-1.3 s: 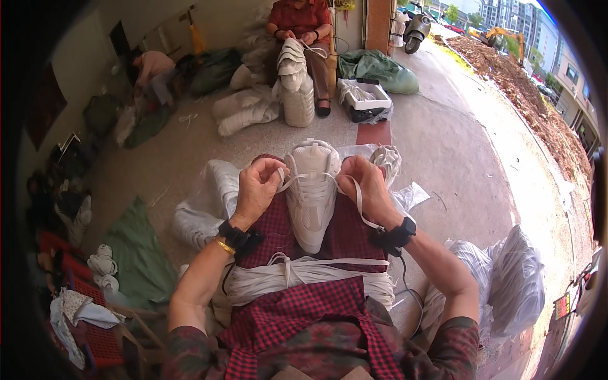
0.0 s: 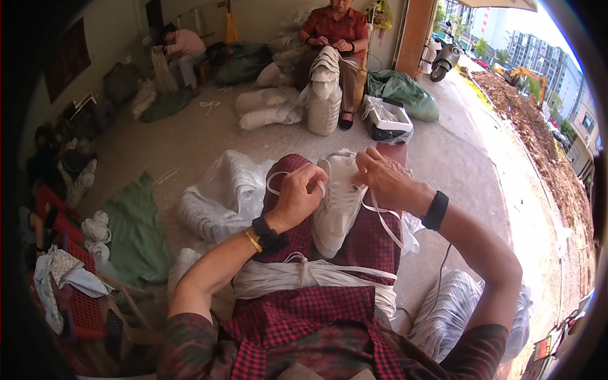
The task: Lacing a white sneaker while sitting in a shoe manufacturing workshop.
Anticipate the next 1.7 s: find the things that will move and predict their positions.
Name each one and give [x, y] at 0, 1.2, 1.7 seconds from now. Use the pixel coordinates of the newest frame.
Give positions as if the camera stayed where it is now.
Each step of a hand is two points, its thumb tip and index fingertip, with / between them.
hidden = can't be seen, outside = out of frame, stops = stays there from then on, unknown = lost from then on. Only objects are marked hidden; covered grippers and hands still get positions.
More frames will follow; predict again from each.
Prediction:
left hand: [323, 181]/[322, 178] [324, 182]/[317, 178] [359, 156]/[358, 162]
right hand: [371, 185]/[358, 183] [352, 172]/[351, 166] [367, 149]/[354, 153]

